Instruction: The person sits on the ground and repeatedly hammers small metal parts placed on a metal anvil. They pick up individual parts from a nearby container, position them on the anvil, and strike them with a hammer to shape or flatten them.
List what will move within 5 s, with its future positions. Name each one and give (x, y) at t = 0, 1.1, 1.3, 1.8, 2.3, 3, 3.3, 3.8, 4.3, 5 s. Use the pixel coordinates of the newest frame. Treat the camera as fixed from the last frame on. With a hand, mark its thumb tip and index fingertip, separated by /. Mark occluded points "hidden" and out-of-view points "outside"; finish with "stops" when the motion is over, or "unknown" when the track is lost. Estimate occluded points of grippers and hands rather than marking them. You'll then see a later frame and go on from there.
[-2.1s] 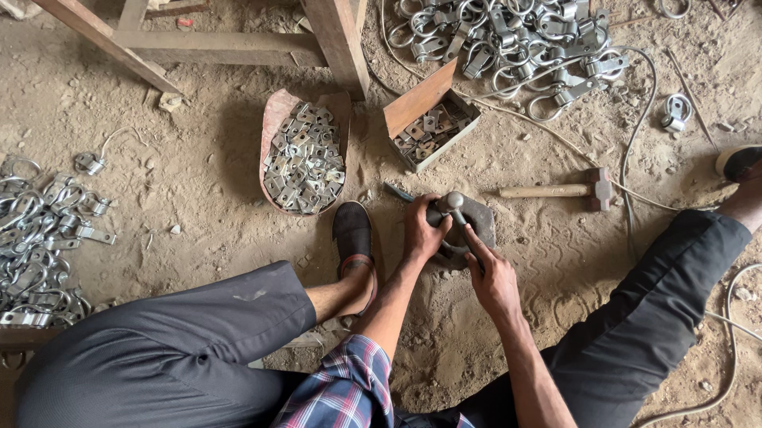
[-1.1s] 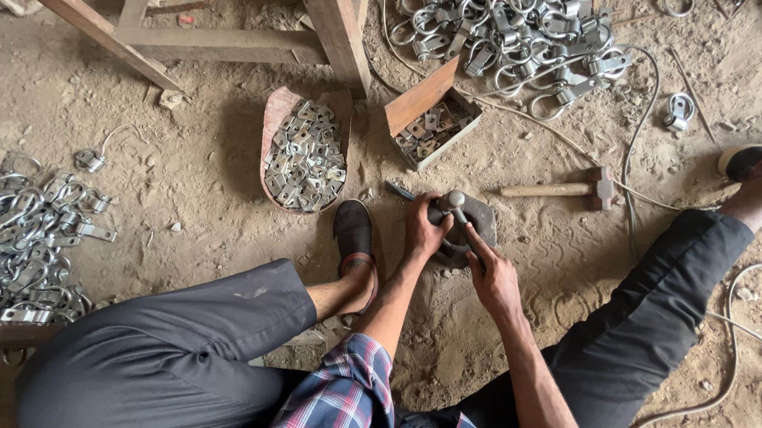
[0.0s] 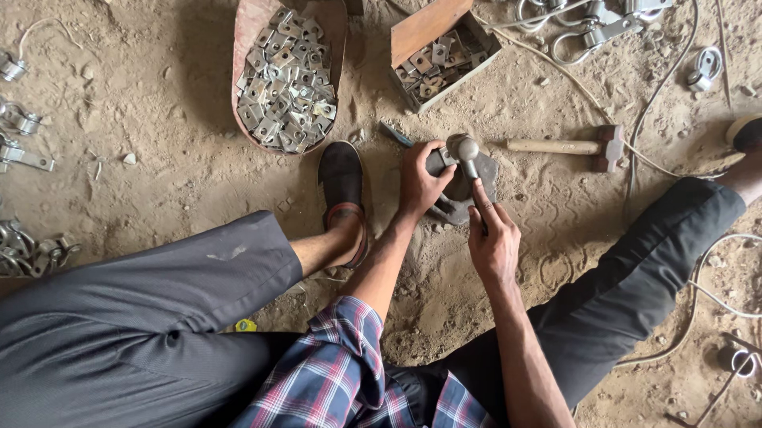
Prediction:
right hand: (471, 210)/(478, 181) (468, 210)/(473, 182) (470, 210)/(479, 182) (474, 215)/(483, 183) (481, 222)/(492, 188) (482, 221)/(493, 187) (481, 214)/(490, 183) (472, 211)/(479, 180) (476, 214)/(487, 183) (478, 214)/(491, 184)

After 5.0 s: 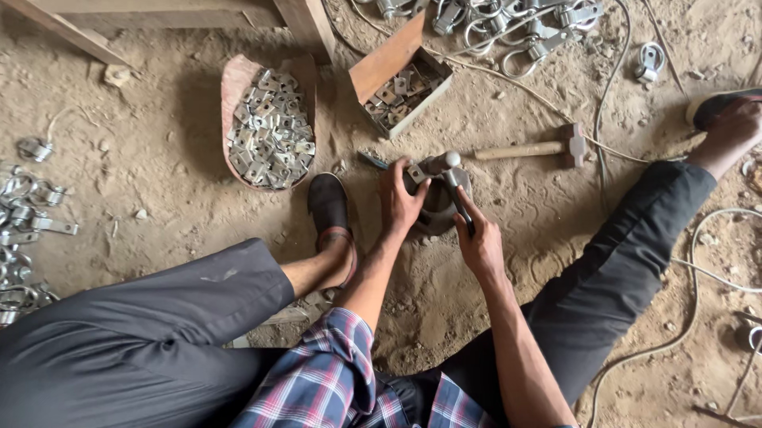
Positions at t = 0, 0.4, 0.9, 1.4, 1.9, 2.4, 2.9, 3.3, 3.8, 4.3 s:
ball-peen hammer: (454, 185) (452, 181) (449, 181) (451, 183) (452, 182) (452, 182) (447, 177) (438, 175) (437, 179) (443, 183)
small metal ring clamp: (414, 175) (415, 175) (411, 176) (417, 175) (421, 176) (412, 176) (414, 173) (412, 171) (415, 174) (393, 154)
left hand: (430, 181)/(408, 159) (427, 179)/(415, 162) (423, 182)/(410, 163) (425, 185)/(411, 159) (428, 179)/(420, 165) (427, 180)/(407, 159) (424, 179)/(412, 159) (425, 178)/(412, 158) (425, 181)/(413, 165) (408, 147)/(389, 131)
right hand: (456, 216)/(463, 187) (455, 211)/(459, 182) (454, 213)/(456, 184) (455, 216)/(458, 187) (457, 215)/(462, 188) (456, 214)/(461, 186) (453, 209)/(455, 181) (446, 207)/(446, 181) (446, 209)/(446, 181) (451, 214)/(453, 188)

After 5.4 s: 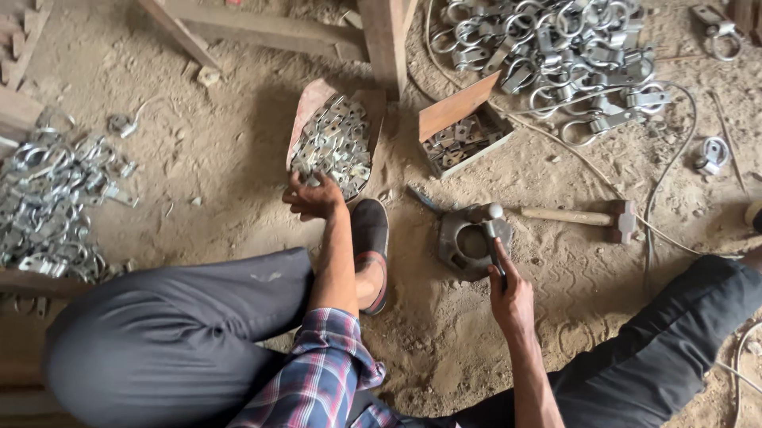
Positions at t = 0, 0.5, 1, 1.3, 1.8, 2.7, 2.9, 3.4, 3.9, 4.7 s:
small metal ring clamp: (308, 181) (302, 176) (357, 146) (399, 176) (468, 227) (459, 223) stops
left hand: (317, 173)/(298, 173) (307, 170)/(300, 173) (366, 139)/(365, 139) (459, 199)/(455, 200) (474, 234)/(467, 215) (471, 228)/(459, 208) stops

